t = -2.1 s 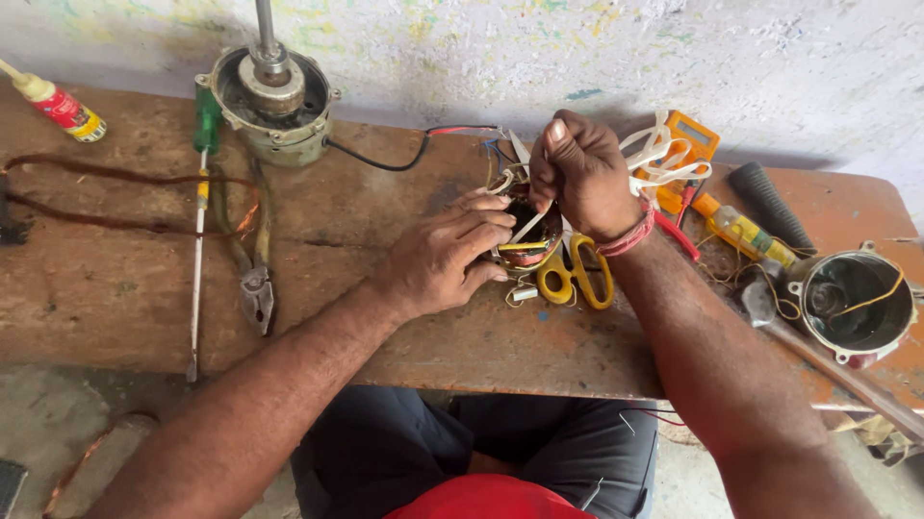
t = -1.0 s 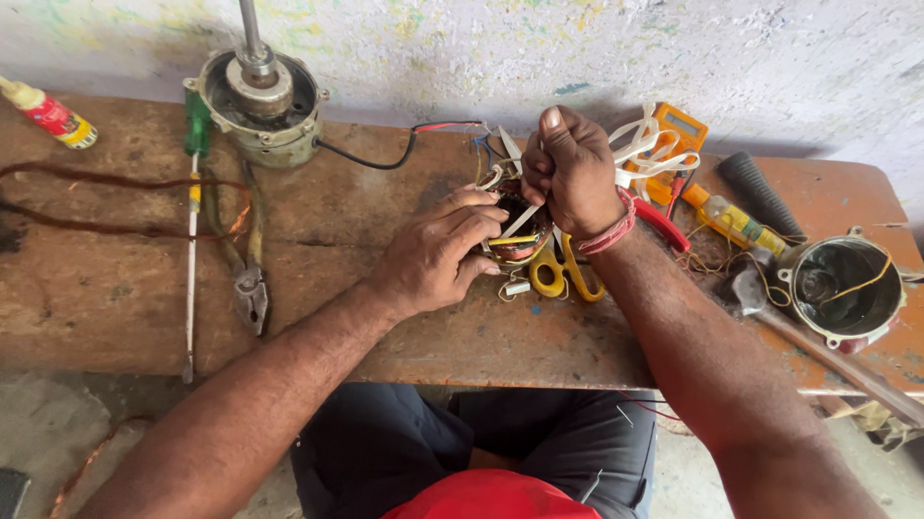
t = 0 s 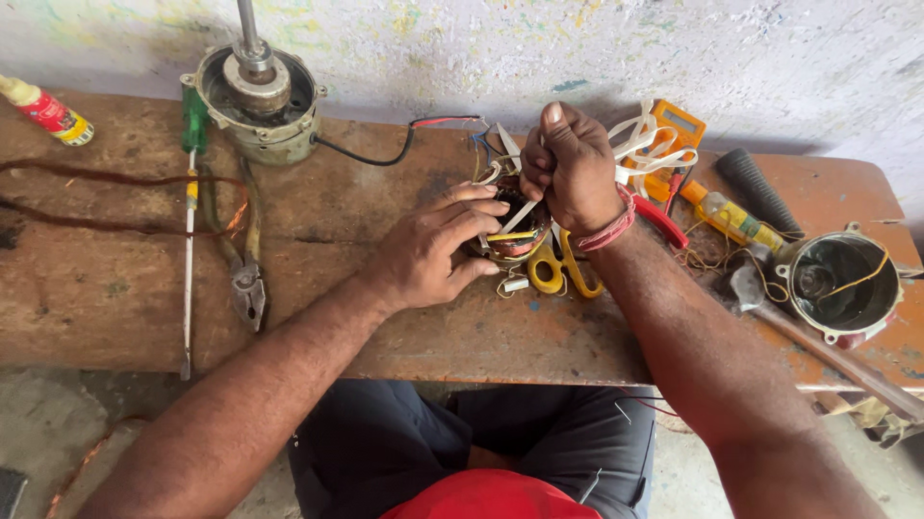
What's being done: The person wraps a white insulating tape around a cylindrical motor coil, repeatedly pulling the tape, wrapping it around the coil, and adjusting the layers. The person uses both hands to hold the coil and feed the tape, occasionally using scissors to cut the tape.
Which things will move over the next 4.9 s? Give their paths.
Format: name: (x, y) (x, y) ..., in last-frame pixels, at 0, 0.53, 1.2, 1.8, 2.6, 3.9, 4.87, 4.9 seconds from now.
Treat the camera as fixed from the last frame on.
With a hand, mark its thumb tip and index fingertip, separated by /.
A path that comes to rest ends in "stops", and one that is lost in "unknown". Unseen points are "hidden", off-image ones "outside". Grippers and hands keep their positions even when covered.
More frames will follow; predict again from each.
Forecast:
white insulating tape strip: (520, 216) (533, 182) (495, 253) (492, 258) (556, 233) (492, 260) (520, 314) (520, 315)
left hand: (491, 268)/(493, 231) (486, 239)/(492, 229) (487, 234)/(492, 225) (489, 233)/(493, 227) (501, 250)/(513, 230) (482, 254)/(498, 222) (492, 300)/(522, 252) (490, 299)/(522, 253)
right hand: (554, 105)/(547, 140) (560, 124)/(565, 149) (473, 315)/(491, 296) (481, 316)/(494, 299) (468, 320)/(495, 308) (476, 314)/(494, 297) (491, 331)/(502, 309) (492, 332)/(505, 311)

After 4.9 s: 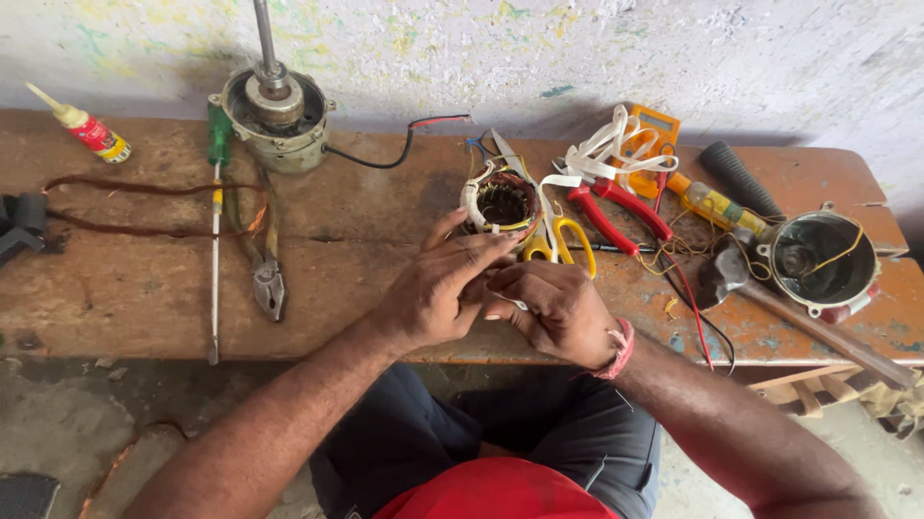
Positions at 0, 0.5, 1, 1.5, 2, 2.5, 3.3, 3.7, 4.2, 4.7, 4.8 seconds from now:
white insulating tape strip: (513, 300) (550, 269) (559, 200) (534, 216) (500, 152) (571, 211) (484, 284) (409, 272) (483, 228) (543, 251) (543, 252)
left hand: (487, 289)/(511, 242) (464, 334)/(463, 329) (300, 316)/(294, 311) (480, 307)/(459, 232) (269, 192)/(283, 203) (369, 254)/(357, 209) (430, 214)/(449, 220) (497, 261)/(523, 236) (456, 199)/(452, 211) (495, 215)/(518, 176) (496, 211)/(518, 177)
right hand: (487, 316)/(498, 296) (646, 165)/(664, 168) (880, 36)/(886, 55) (572, 175)/(586, 175) (748, 79)/(759, 95) (790, 32)/(742, 29) (548, 323)/(510, 293) (482, 296)/(471, 265) (548, 284)/(552, 293) (583, 244)/(589, 251) (583, 243)/(587, 249)

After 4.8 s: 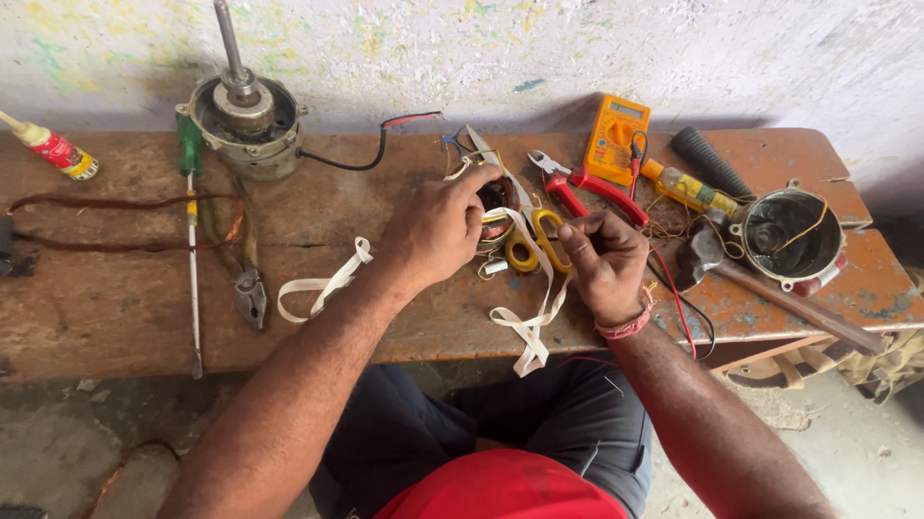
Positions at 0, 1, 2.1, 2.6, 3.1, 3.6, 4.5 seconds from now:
white insulating tape strip: (527, 242) (468, 304) stops
left hand: (478, 204)/(498, 169) (439, 247)/(428, 244) (441, 261)/(428, 259) stops
right hand: (565, 232)/(570, 237) (515, 277)/(527, 294) (517, 251)/(518, 272) (467, 265)/(480, 247) (477, 262)/(486, 244) (492, 208)/(493, 190) (480, 193)/(482, 190)

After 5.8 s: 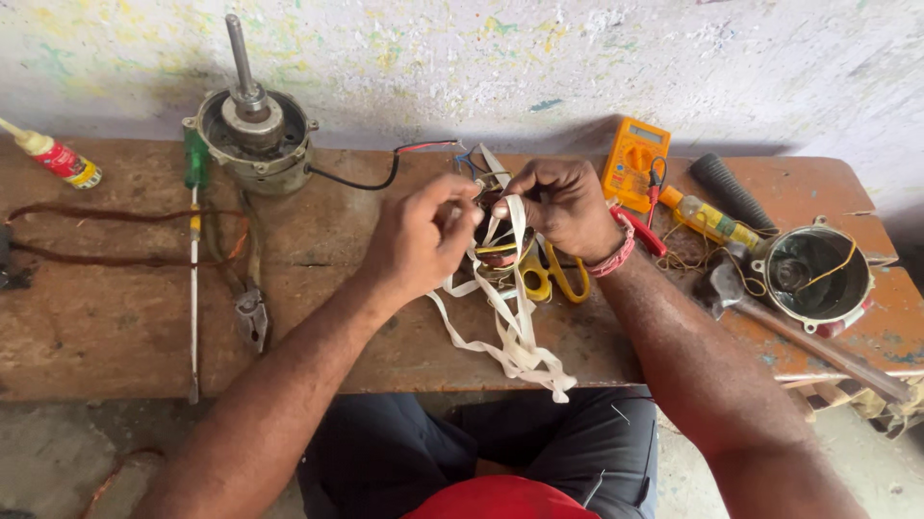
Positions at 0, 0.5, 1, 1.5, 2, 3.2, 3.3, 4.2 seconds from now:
white insulating tape strip: (513, 310) (516, 309) (513, 313) (515, 318) (515, 321) (512, 317) (512, 316) (522, 230)
left hand: (472, 209)/(471, 190) (493, 225)/(489, 217) (481, 230)/(486, 217) (476, 238)/(488, 232) (457, 238)/(462, 235) (472, 294)/(468, 288) stops
right hand: (505, 206)/(508, 203) (505, 206)/(503, 202) (511, 210)/(506, 208) (515, 226)/(508, 220) (506, 290)/(499, 283) (597, 129)/(575, 104) (590, 134)/(582, 127) (720, 83)/(724, 63)

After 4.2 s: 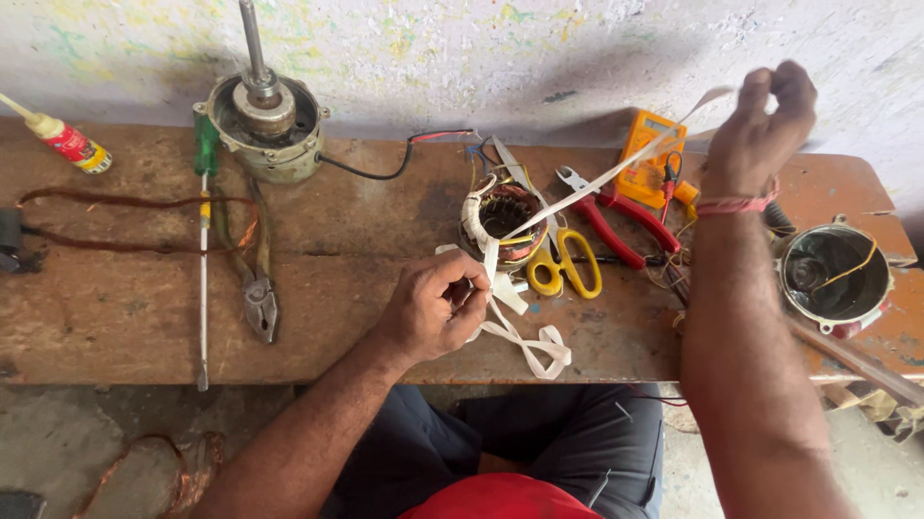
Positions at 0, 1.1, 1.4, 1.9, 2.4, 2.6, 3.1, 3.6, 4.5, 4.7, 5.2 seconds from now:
white insulating tape strip: (534, 223) (530, 221) (522, 206) (495, 260) (533, 210) (495, 259) (535, 202) (496, 274) (514, 239) stops
left hand: (484, 290)/(480, 286) (485, 292)/(482, 287) (485, 293)/(481, 288) (484, 291)/(481, 288) (482, 292)/(480, 288) (482, 293)/(481, 288) (481, 294)/(480, 290) (480, 287)/(476, 286) (492, 242)/(490, 233) (492, 240)/(486, 234) (491, 228)/(491, 216)
right hand: (744, 73)/(749, 52) (554, 187)/(550, 177) (579, 159)/(574, 141) (523, 224)/(523, 221) (614, 122)/(621, 107) (521, 221)/(514, 218) (662, 87)/(677, 76) (500, 270)/(493, 246) (519, 207)/(516, 203) stops

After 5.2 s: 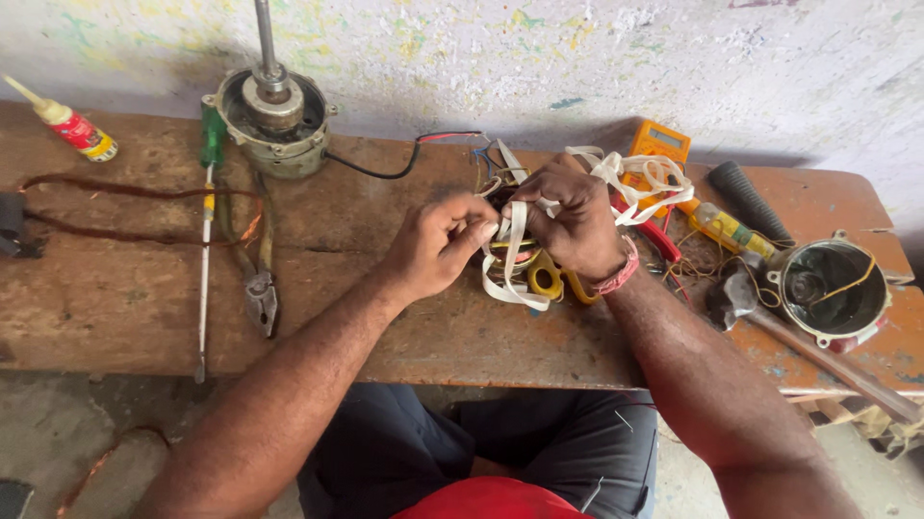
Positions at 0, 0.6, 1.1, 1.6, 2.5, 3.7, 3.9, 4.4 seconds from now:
white insulating tape strip: (515, 241) (521, 241) (517, 249) (506, 280) (494, 267) (511, 231) (539, 197) (568, 189)
left hand: (493, 229)/(493, 217) (498, 230)/(498, 221) (491, 231)/(491, 230) (484, 243)/(495, 236) (497, 254)/(487, 238) (495, 254)/(485, 234) (495, 257)/(485, 235) (491, 242)/(492, 225)
right hand: (521, 208)/(516, 205) (514, 210)/(517, 209) (511, 226)/(513, 223) (514, 280)/(504, 271) (529, 228)/(511, 218) (528, 215)/(525, 216) (590, 142)/(585, 148) (649, 122)/(637, 145)

